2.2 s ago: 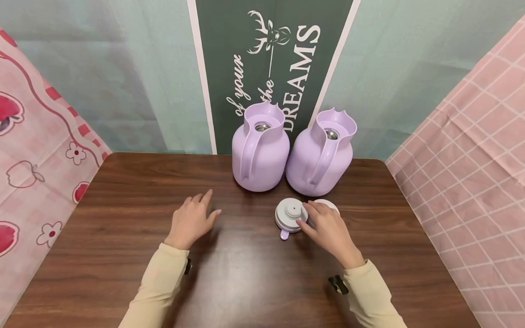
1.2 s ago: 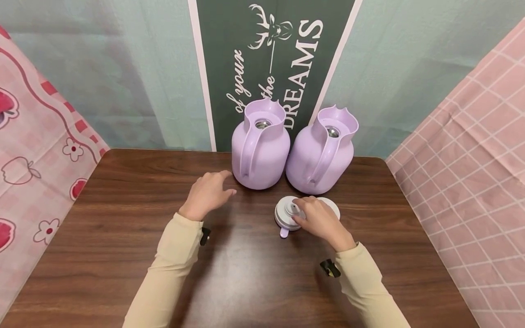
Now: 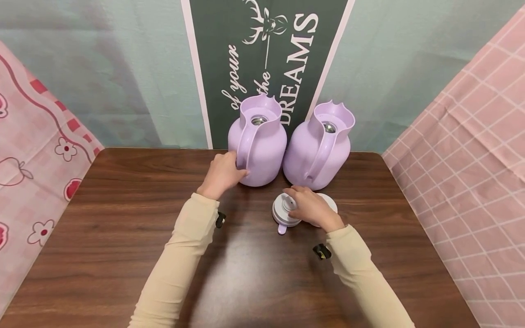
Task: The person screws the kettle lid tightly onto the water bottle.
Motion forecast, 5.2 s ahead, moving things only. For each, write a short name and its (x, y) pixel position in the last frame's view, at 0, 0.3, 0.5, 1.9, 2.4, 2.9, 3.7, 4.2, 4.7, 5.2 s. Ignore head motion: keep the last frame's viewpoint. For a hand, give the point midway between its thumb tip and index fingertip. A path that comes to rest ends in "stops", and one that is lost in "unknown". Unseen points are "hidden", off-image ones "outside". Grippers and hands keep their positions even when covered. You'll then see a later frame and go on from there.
lilac thermos jug: (257, 145) (257, 145) (257, 145) (257, 146) (257, 146) (255, 149) (249, 158) (246, 163) (241, 170) (237, 176)
left hand: (247, 168) (247, 169) (248, 167) (248, 166) (247, 168) (244, 171) (241, 186) (239, 195) (234, 206) (230, 216)
right hand: (292, 204) (292, 205) (293, 206) (286, 196) (285, 188) (285, 182) (280, 182) (278, 186) (275, 190) (271, 194)

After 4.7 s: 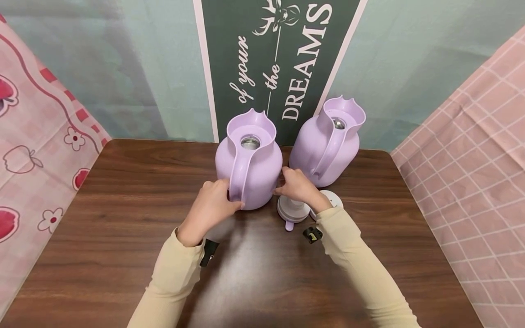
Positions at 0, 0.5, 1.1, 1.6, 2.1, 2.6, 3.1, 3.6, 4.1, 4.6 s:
lilac thermos jug: (249, 165) (244, 170) (238, 176) stops
left hand: (241, 201) (237, 211) (235, 222) (233, 225) (232, 225) (230, 229) stops
right hand: (281, 186) (278, 190) (274, 195) (273, 198) (272, 198) (274, 199) (281, 196) (293, 199) (294, 201) (294, 204)

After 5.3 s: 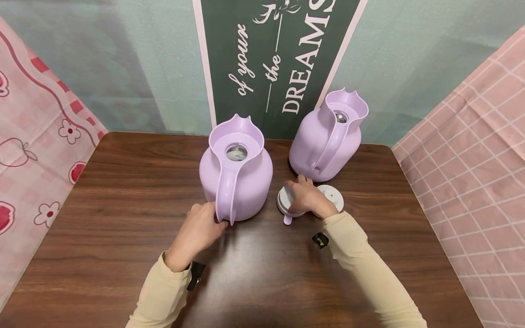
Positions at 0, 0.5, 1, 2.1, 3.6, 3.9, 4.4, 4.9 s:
lilac and white screw lid: (291, 200) (292, 197) (291, 189) (296, 160) (274, 113) (261, 112) (245, 123) (243, 129)
right hand: (293, 198) (296, 195) (298, 185) (305, 155) (286, 104) (275, 107) (259, 120) (256, 128)

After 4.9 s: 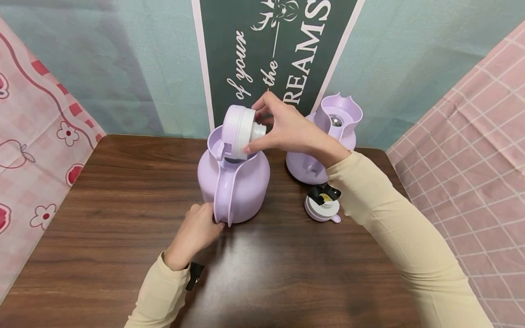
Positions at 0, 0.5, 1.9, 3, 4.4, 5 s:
right hand: (254, 130) (252, 136) (238, 133) (240, 135) (245, 135) (245, 136)

